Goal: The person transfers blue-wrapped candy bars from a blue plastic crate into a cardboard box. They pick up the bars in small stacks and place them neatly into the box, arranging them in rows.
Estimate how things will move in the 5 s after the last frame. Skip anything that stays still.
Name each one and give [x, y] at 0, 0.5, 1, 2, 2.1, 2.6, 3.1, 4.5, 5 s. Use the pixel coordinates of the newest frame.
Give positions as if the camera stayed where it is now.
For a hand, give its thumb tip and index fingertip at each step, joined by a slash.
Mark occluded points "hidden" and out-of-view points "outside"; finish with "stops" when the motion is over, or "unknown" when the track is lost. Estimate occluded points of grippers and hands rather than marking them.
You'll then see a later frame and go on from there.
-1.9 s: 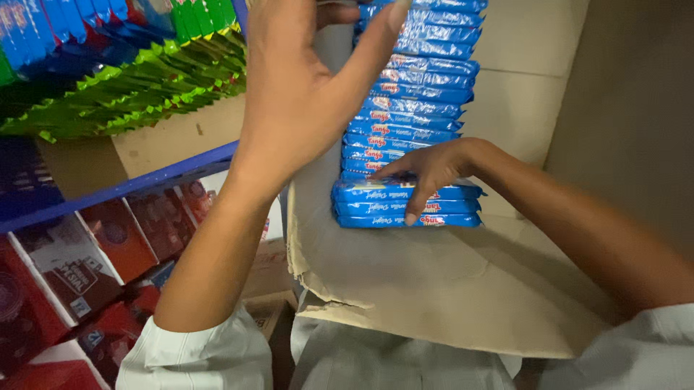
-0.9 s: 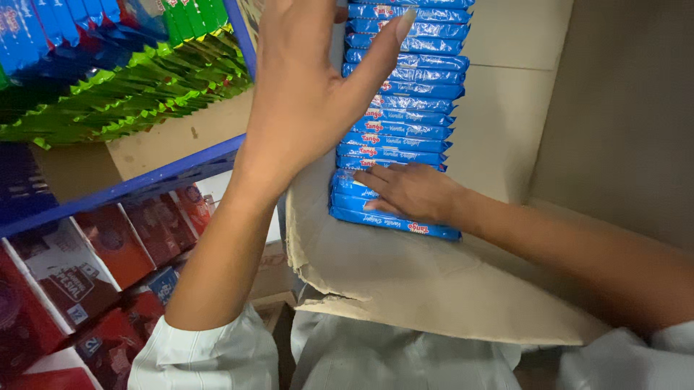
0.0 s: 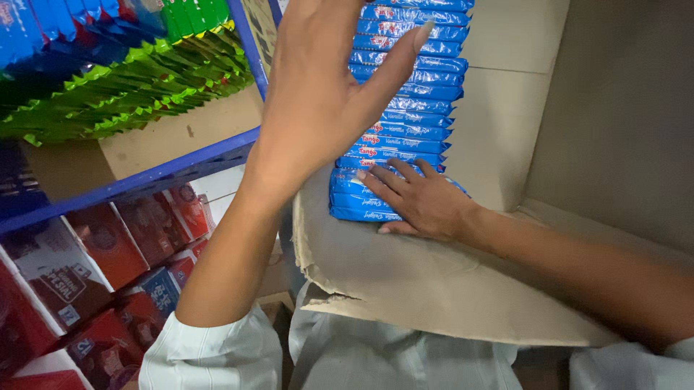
stack of blue Tango bars: [98, 15] [98, 15] outside outside outside [499, 29] [491, 61] [411, 142] [390, 170]
left hand: [419, 33]/outside [189, 27]/outside outside outside outside [401, 33]/outside [456, 139]/[426, 6] [416, 51]/outside [388, 29]/outside
right hand: [379, 235]/[361, 182] [400, 186]/[388, 146] [431, 158]/[423, 129] [467, 117]/[451, 84] [472, 100]/[465, 51] [572, 64]/outside [484, 90]/[487, 58] [435, 189]/[437, 123] [385, 208]/[386, 144]

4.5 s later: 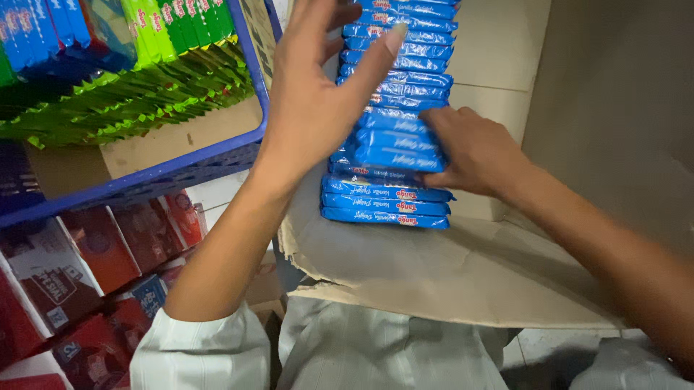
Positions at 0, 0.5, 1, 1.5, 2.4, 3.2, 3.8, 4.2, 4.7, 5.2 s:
stack of blue Tango bars: [399, 143] [380, 170] [381, 175] [384, 170] hidden [387, 175] stops
stack of blue Tango bars: [65, 26] [65, 26] [65, 26] [65, 26] outside outside outside [451, 90] [395, 110] [383, 120]
left hand: [393, 46]/outside [368, 26]/outside [373, 31]/outside [394, 55]/[387, 6] [131, 12]/outside outside outside [430, 44]/[429, 33] outside outside
right hand: [422, 189]/[423, 126] [375, 207]/[377, 147] [352, 235]/[353, 167] [355, 225]/[351, 165] [417, 152]/[403, 123] [431, 134]/[413, 110] [517, 99]/outside [465, 132]/[461, 76] [419, 154]/[411, 81] [383, 161]/[370, 101]

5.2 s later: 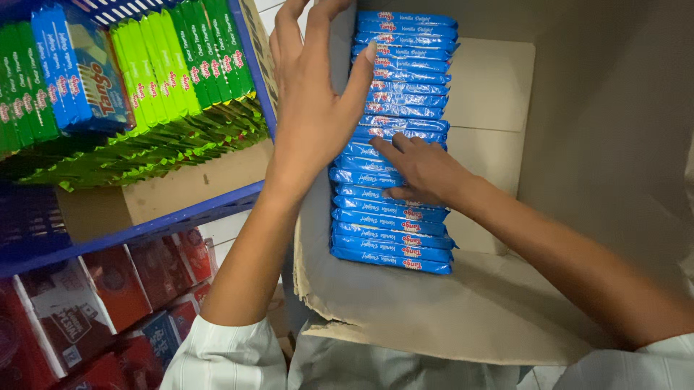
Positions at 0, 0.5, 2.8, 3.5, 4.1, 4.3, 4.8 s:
stack of blue Tango bars: [385, 165] [388, 174] hidden [395, 181] stops
stack of blue Tango bars: [69, 69] [69, 69] [93, 60] [140, 64] [424, 54] [453, 113] [438, 128]
left hand: [368, 52]/[351, 6] [369, 51]/[348, 2] [139, 104]/[99, 60] [130, 94]/[98, 82] [365, 84]/[351, 5] [429, 107]/[426, 55] [406, 82]/[380, 45]
right hand: [386, 201]/[373, 147] [397, 203]/[385, 151] [431, 181]/[421, 168] [444, 213]/[431, 185] [493, 173]/[531, 145] [476, 179]/[523, 122] [457, 183]/[466, 105]

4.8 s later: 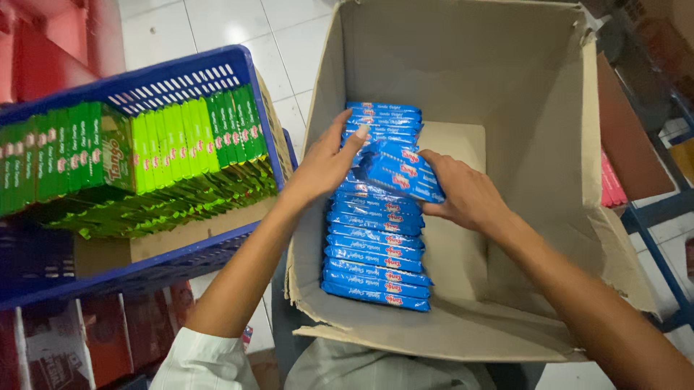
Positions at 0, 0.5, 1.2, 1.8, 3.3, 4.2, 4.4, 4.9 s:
stack of blue Tango bars: [399, 171] [378, 180] [382, 189] [386, 191] [392, 153] [368, 166] [364, 163] [378, 178]
left hand: [369, 133]/[355, 115] [362, 129]/[347, 105] [368, 127]/[352, 102] [362, 129]/[352, 102] [375, 181]/[363, 125] [345, 190]/[350, 140] [345, 181]/[350, 127] [355, 183]/[352, 117]
right hand: [420, 216]/[421, 158] [394, 202]/[376, 163] [360, 207]/[369, 173] [366, 191]/[369, 169] [402, 174]/[407, 123] [380, 206]/[372, 142] [380, 197]/[379, 151] [376, 202]/[376, 163]

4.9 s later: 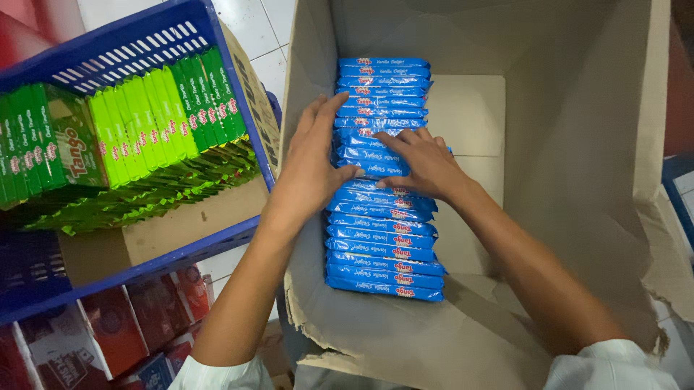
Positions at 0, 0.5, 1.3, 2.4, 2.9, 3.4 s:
stack of blue Tango bars: [382, 157] [386, 164] [383, 171] [380, 182] hidden hidden
stack of green Tango bars: [43, 141] [43, 141] [43, 141] [43, 141] [43, 141] [52, 123]
left hand: [355, 177]/[346, 94] [368, 177]/[355, 97] [377, 163]/[350, 100] [265, 150]/[271, 129] [93, 161]/[17, 161] [98, 169]/[62, 138]
right hand: [380, 188]/[378, 141] [353, 197]/[363, 146] [414, 155]/[417, 138] [367, 217]/[369, 168] [387, 182]/[382, 180] [391, 220]/[389, 182]

